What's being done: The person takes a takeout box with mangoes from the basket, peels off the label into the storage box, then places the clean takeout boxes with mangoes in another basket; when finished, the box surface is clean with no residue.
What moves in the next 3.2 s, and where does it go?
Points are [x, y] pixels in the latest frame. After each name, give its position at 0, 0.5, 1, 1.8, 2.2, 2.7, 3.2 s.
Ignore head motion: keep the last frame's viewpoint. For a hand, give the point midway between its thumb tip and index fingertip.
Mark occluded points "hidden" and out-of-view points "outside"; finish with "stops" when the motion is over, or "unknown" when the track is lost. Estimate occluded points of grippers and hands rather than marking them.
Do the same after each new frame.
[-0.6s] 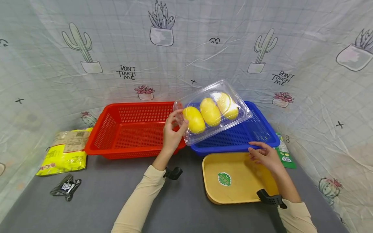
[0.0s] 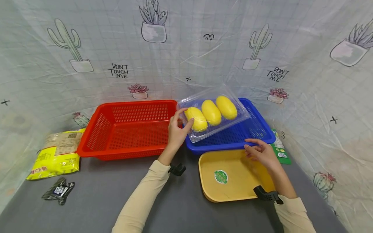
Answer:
clear plastic takeout box with three mangoes: [213, 113] [216, 117] [217, 120] [224, 125] [226, 125] stops
left hand: [189, 114] [199, 113] [203, 115] [211, 118] stops

